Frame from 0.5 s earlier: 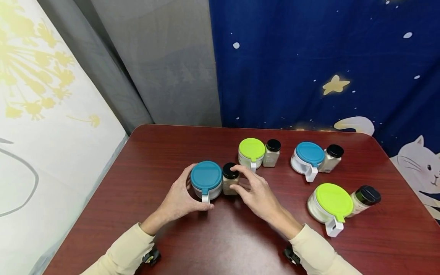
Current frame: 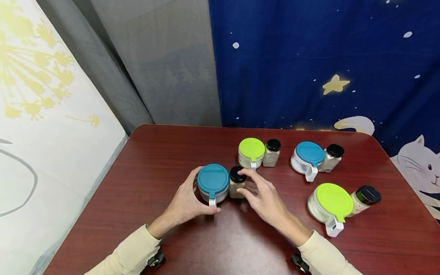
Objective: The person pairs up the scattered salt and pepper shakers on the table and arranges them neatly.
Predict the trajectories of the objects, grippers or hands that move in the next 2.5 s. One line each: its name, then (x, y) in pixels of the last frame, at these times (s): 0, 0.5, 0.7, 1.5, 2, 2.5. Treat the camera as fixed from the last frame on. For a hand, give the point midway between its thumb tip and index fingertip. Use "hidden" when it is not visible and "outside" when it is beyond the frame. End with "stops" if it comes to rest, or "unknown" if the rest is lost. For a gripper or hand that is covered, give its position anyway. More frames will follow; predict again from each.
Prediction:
blue-lidded glass seasoning jar with white handle: (213, 183) (221, 188) (226, 190) (243, 193) (252, 193) (255, 193)
small glass shaker with black cap: (237, 182) (245, 187) (250, 189) (268, 192) (277, 194) (279, 195)
left hand: (210, 189) (217, 193) (222, 195) (239, 197) (249, 197) (251, 197)
right hand: (234, 183) (242, 188) (247, 190) (267, 193) (275, 194) (278, 196)

